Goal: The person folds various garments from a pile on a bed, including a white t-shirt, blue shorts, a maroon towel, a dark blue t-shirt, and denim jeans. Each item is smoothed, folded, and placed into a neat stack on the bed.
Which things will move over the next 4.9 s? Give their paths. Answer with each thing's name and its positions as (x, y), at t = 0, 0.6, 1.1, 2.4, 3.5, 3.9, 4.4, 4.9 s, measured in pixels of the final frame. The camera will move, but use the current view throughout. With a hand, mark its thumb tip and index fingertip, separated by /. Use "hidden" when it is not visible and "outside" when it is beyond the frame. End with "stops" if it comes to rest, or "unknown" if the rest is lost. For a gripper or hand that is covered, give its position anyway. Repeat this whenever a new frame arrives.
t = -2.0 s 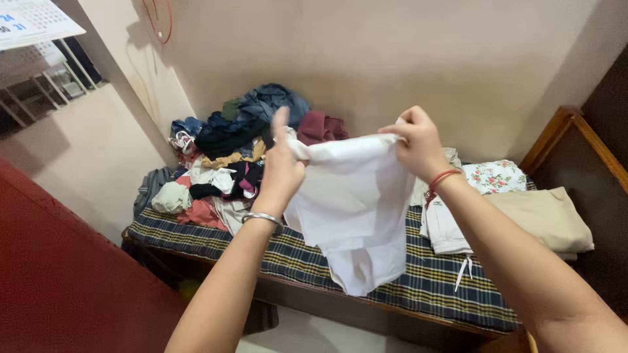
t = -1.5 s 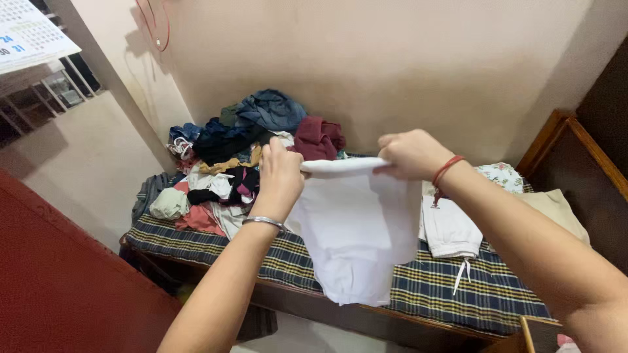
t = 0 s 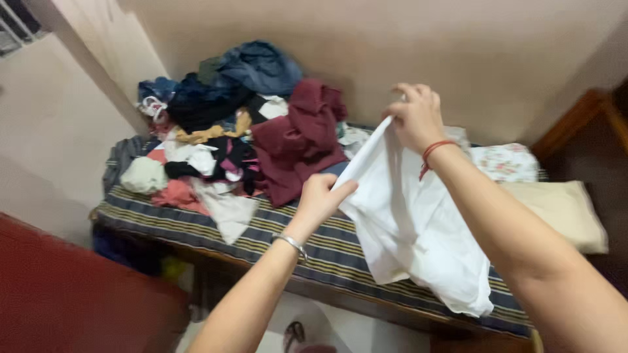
white garment: (412, 221) (361, 225) (372, 239) (371, 252) (384, 247) stops
left hand: (355, 185)/(342, 198) (323, 210)/(315, 210) (369, 243)/(367, 226) (345, 236)/(335, 237) (372, 139)/(369, 109) (408, 124)/(410, 89) (444, 151)/(448, 121) (464, 159)/(470, 133)
right hand: (395, 121)/(384, 117) (362, 169)/(352, 166) (429, 228)/(426, 197) (402, 256)/(406, 262) (489, 187)/(537, 178) (546, 206)/(609, 217) (524, 231)/(522, 239) (497, 227)/(494, 237)

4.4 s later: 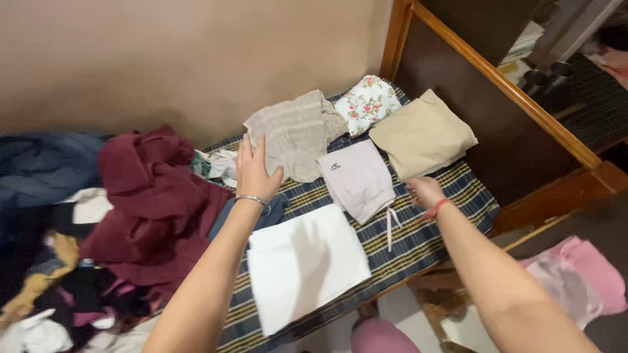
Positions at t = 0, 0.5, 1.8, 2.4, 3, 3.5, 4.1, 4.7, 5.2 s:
white garment: (306, 265) (306, 265) (306, 265) (306, 265) (298, 249) (301, 252) (317, 215) (373, 170) (340, 177)
pale pink Reebok drawstring shorts: (357, 179) (356, 177) (324, 174) (308, 262) (297, 253) (299, 255) (315, 222) (371, 173) (346, 180)
left hand: (280, 168)/(259, 132) (311, 149)/(298, 117) (265, 214)/(233, 203) (277, 281)/(278, 271) (260, 269)/(242, 282) (273, 267)/(256, 276) (287, 235)/(279, 219) (331, 150)/(342, 133) (305, 105)/(289, 65)
right hand: (403, 177)/(406, 183) (383, 174)/(387, 181) (344, 171)/(336, 159) (311, 241)/(302, 223) (319, 223)/(355, 206) (319, 234)/(333, 239) (344, 217)/(347, 215) (381, 204)/(382, 210) (374, 118)/(408, 86)

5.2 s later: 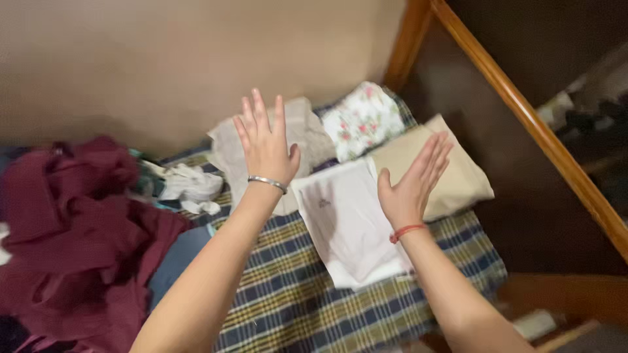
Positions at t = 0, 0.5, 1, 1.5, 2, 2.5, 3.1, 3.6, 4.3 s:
left hand: (295, 148)/(276, 97) outside unknown
right hand: (384, 172)/(436, 140) (262, 181)/(329, 101) outside outside outside outside outside outside outside

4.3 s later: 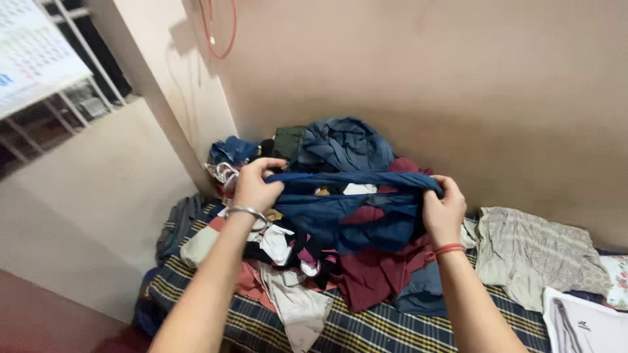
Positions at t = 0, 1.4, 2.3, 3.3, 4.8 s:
navy blue underwear: (353, 208) outside outside outside outside
left hand: (280, 182)/(286, 162) (501, 303)/(477, 293) outside outside outside
right hand: (425, 186)/(425, 179) outside outside outside outside

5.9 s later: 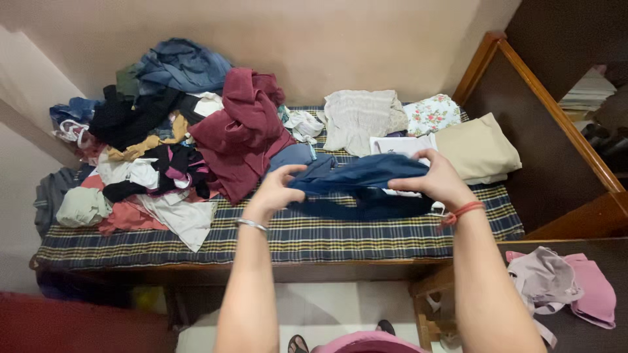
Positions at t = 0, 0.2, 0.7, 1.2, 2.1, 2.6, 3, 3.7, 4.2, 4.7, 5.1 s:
navy blue underwear: (359, 184) (356, 190) (347, 197) (349, 170) (341, 184) (323, 184) (338, 172) (340, 174) (348, 202) (341, 183) (348, 190)
left hand: (302, 198)/(306, 169) (294, 198)/(304, 174) (282, 195)/(261, 188) (279, 153)/(280, 142) (284, 154)/(285, 158) (235, 130)/(254, 138) (273, 176)/(270, 167) (326, 175)/(319, 173) (337, 187)/(329, 155) (315, 176)/(315, 161) (333, 180)/(330, 171)
right hand: (391, 184)/(410, 157) (395, 199)/(423, 163) (436, 170)/(433, 156) (439, 161)/(430, 147) (432, 177)/(404, 144) (406, 169)/(404, 176) (427, 149)/(428, 149) (361, 164)/(369, 151) (355, 181)/(353, 142) (377, 171)/(363, 148) (357, 165)/(345, 139)

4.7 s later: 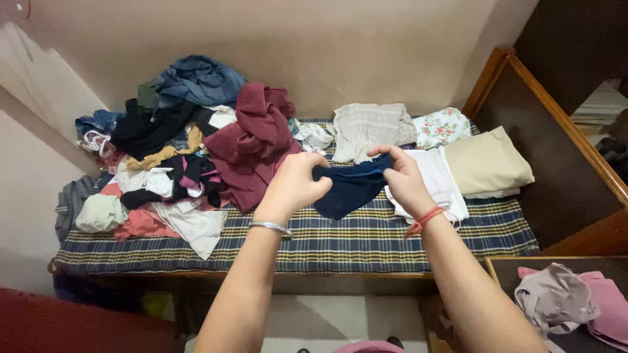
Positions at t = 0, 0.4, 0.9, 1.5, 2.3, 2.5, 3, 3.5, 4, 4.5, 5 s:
navy blue underwear: (349, 187) (356, 195) (326, 172) (319, 188) (317, 187) (323, 191) (341, 190) (338, 194) (332, 196) (321, 218) (325, 188)
left hand: (324, 180)/(324, 165) (342, 185)/(339, 176) (303, 138)/(322, 141) (282, 165)/(310, 169) (270, 159)/(289, 165) (292, 157)/(311, 164) (324, 155)/(343, 164) (306, 172)/(305, 184) (308, 175)/(329, 179) (324, 194)/(330, 202) (298, 169)/(287, 176)
right hand: (386, 176)/(371, 154) (365, 171)/(354, 145) (361, 202)/(347, 219) (374, 187)/(362, 185) (371, 190)/(364, 187) (358, 196)/(349, 196) (362, 185)/(324, 194) (352, 178)/(341, 180) (341, 180)/(330, 176) (322, 223)/(313, 174) (330, 179)/(331, 174)

